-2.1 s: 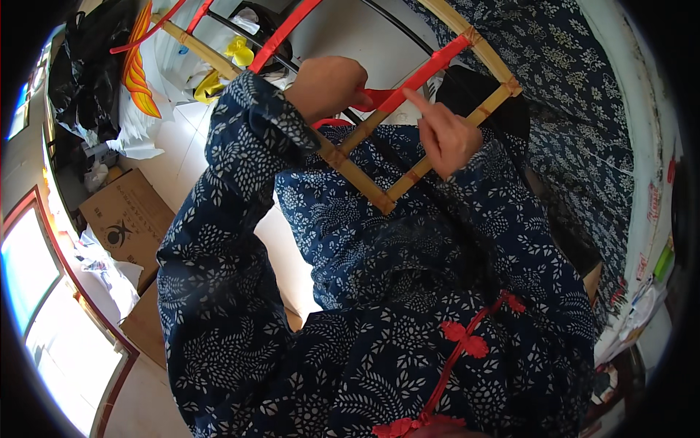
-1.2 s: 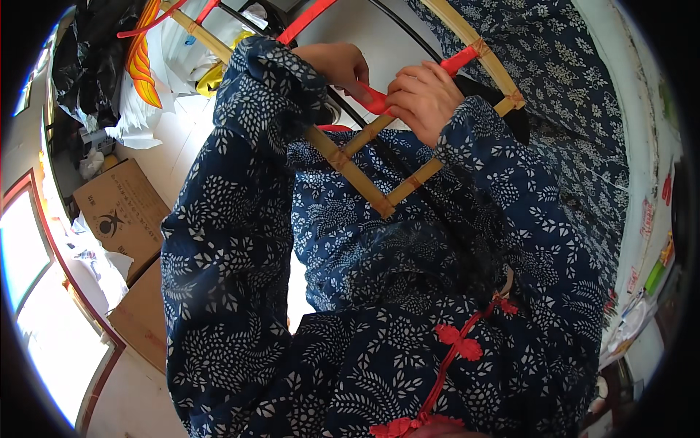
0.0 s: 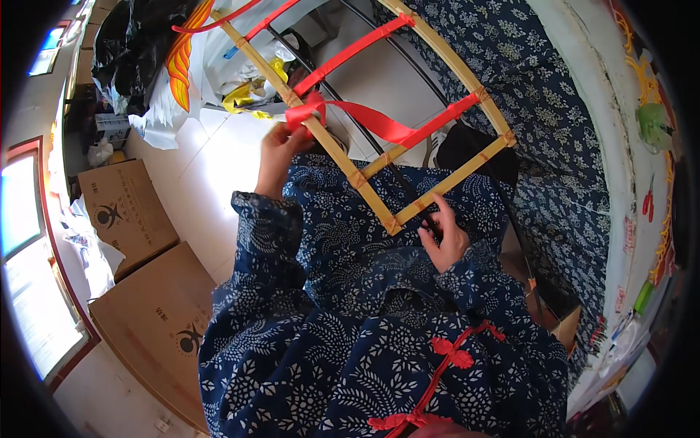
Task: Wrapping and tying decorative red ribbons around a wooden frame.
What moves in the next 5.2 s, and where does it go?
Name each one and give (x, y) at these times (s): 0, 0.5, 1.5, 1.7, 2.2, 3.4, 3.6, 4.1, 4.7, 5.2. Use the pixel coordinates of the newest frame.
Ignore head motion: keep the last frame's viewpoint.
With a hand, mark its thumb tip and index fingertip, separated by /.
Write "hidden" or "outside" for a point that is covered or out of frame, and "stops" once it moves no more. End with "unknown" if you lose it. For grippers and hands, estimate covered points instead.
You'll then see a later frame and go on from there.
bamboo frame with black rods: (385, 101) (392, 98) (468, 56) (445, 39) (354, 86) stops
red ribbon strip: (345, 107) (381, 115) (465, 173) (494, 232) (484, 147) (424, 93) (426, 101) (446, 95) (431, 107) (430, 109)
left hand: (302, 131)/(301, 122) (367, 74)/(386, 59) (450, 207)/(445, 169) (485, 239)/(490, 218) (473, 140)/(476, 136) (391, 129)/(380, 109) (392, 116)/(378, 93) (396, 120)/(389, 99) (396, 106)/(395, 106) (409, 99)/(403, 116)
right hand: (422, 232)/(435, 200) (420, 229)/(425, 214) (531, 248)/(513, 255) (553, 220)/(529, 231) (485, 133)/(481, 152) (400, 81)/(418, 94) (366, 72)/(388, 80) (430, 89)/(445, 99) (438, 101)/(452, 105) (439, 106)/(455, 115)

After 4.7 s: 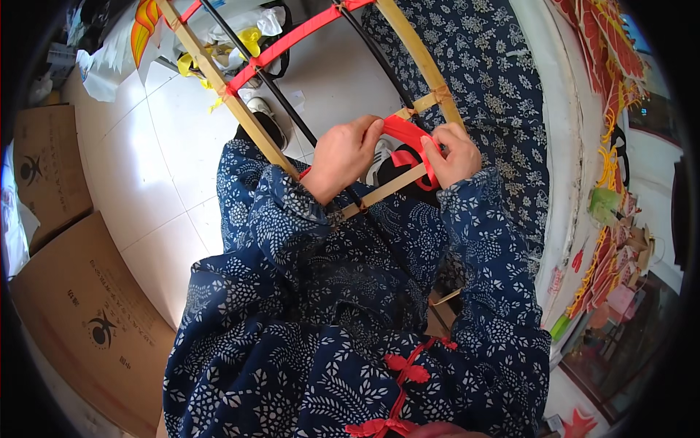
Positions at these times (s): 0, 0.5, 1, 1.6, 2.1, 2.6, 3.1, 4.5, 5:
bamboo frame with black rods: (334, 99) (335, 93) (335, 91) (337, 90) (331, 94) (345, 87) (352, 134) (354, 101) (364, 105)
red ribbon strip: (416, 138) (409, 138) (407, 136) (410, 152) (405, 137) (388, 116) (383, 190) (410, 175) (375, 214)
left hand: (383, 128)/(378, 125) (396, 123)/(380, 136) (395, 117)/(388, 132) (395, 128)/(372, 119) (409, 171)/(414, 148) (409, 136)/(402, 130) (447, 253)/(446, 261) (322, 208)/(341, 204) (317, 215)/(305, 189)
right hand: (425, 134)/(435, 141) (421, 138)/(432, 150) (419, 138)/(430, 152) (432, 145)/(442, 147) (449, 181)/(431, 195) (443, 189)/(441, 211) (470, 308)/(466, 326) (383, 226)/(395, 214) (368, 210)/(374, 200)

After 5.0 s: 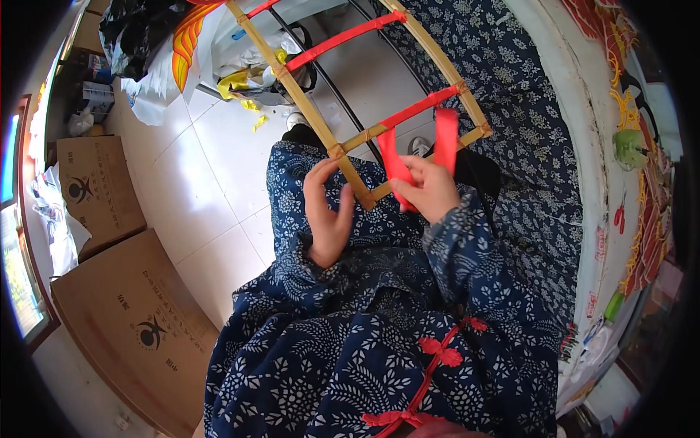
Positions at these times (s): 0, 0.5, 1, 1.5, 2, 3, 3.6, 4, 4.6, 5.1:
bamboo frame with black rods: (374, 85) (376, 87) (377, 92) (376, 100) (367, 96) (369, 101) (372, 103) (373, 107) stops
red ribbon strip: (402, 181) (389, 210) (391, 164) (390, 168) (386, 165) (393, 169) (401, 172) (404, 178) (394, 183) (381, 148)
left hand: (349, 183)/(336, 162) (378, 151)/(382, 135) (375, 167)/(382, 155) (377, 174)/(381, 163) (364, 150)/(365, 140) (385, 176)/(385, 166) (396, 192)/(396, 180) (396, 193)/(394, 179) (386, 192)/(382, 181) (351, 135)/(351, 137)
right hand: (396, 178)/(401, 169) (400, 233)/(404, 228) (402, 142)/(391, 126) (404, 149)/(396, 142) (394, 136)/(393, 130) (409, 140)/(406, 130) (386, 151)/(384, 153) (383, 154)/(385, 160) (387, 161)/(384, 162) (401, 142)/(397, 122)

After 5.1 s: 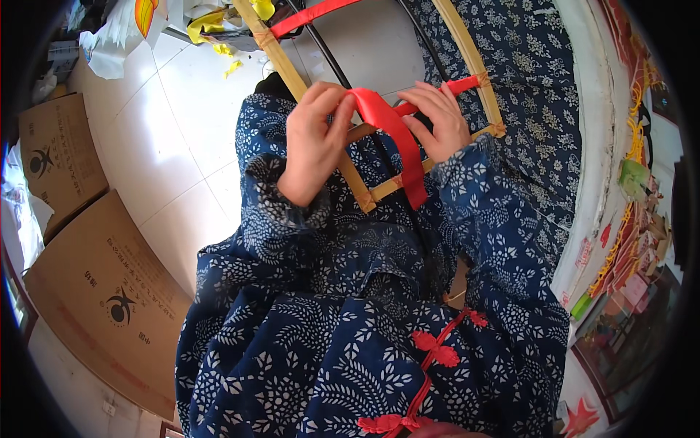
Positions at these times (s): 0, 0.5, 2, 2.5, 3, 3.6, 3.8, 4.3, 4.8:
bamboo frame with black rods: (377, 71) (377, 71) (371, 69) (373, 64) (363, 71) (363, 69) (365, 68) (366, 70) (382, 69)
red ribbon strip: (388, 120) (368, 96) (369, 102) (366, 103) (364, 106) (365, 103) (363, 104) (362, 93) (323, 45)
left hand: (355, 101)/(353, 103) (350, 87)/(350, 100) (371, 74)/(370, 59) (372, 98)/(357, 87) (364, 98)/(350, 83) (366, 99)/(356, 81) (362, 91)/(355, 76) (363, 68)/(363, 55) (281, 105)/(279, 94)
right hand: (410, 114)/(409, 90) (395, 117)/(399, 101) (405, 109)/(394, 84) (397, 114)/(389, 89) (377, 112)/(386, 87) (376, 119)/(379, 79) (377, 109)/(377, 82) (381, 117)/(381, 112) (396, 79)/(393, 88)

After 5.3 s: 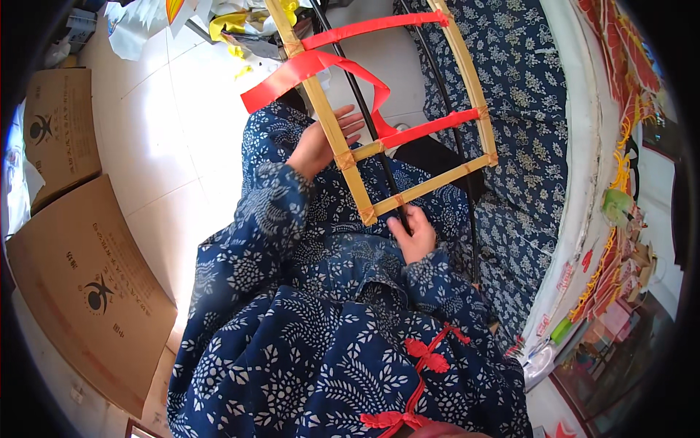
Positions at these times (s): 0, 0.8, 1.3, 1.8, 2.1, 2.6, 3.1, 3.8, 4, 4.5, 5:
bamboo frame with black rods: (392, 93) (531, 89) (376, 72) (374, 73) (376, 74) (377, 77) (373, 78) (377, 76) (377, 77) stops
red ribbon strip: (334, 62) (334, 62) (334, 62) (410, 84) (411, 76) (450, 121) (475, 168) (441, 128) (427, 121) (473, 133) (461, 140)
left hand: (339, 118)/(353, 110) (398, 130)/(411, 110) (329, 160)/(326, 151) (406, 97)/(400, 96) (421, 80)/(419, 89) (468, 172)/(478, 161) (454, 231)/(458, 226) (431, 103)/(430, 119) (429, 99)/(425, 117) (439, 103)/(432, 123) (439, 106)/(431, 116)
right hand: (396, 221)/(397, 214) (549, 262)/(526, 261) (471, 160)/(451, 175) (469, 159)/(448, 173) (486, 165)/(477, 163) (463, 120)/(464, 114) (468, 139)/(462, 138) (434, 77)/(442, 88) (418, 70)/(428, 79) (489, 141)/(485, 151) (479, 151)/(475, 156)

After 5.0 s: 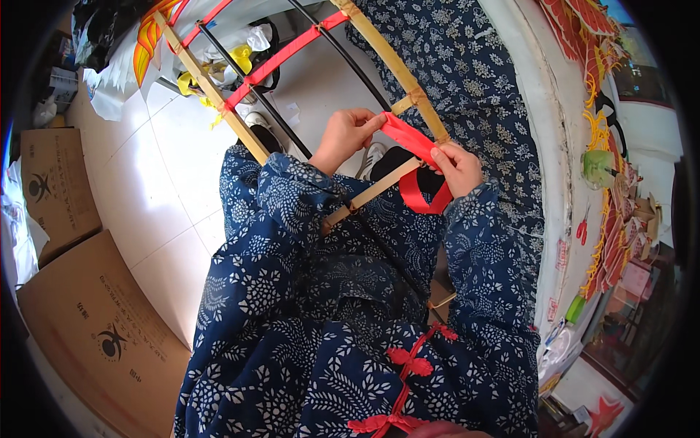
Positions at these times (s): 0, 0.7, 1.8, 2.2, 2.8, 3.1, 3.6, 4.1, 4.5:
red ribbon strip: (418, 145) (411, 150) (413, 153) (420, 148) (404, 75) (418, 86) (405, 107) stops
left hand: (384, 116)/(381, 129) (384, 119)/(374, 128) (381, 131)/(370, 135) (380, 139)/(368, 116) (375, 102)/(374, 92) (395, 99)/(389, 86) (401, 150)/(402, 138) (583, 197)/(588, 179) (587, 198)/(581, 191)
right hand: (434, 149)/(433, 156) (428, 161)/(431, 168) (432, 162)/(429, 163) (441, 159)/(433, 162) (433, 65)/(415, 61) (463, 46)/(444, 39) (617, 192)/(630, 195) (616, 162)/(612, 164) (622, 170)/(614, 174)

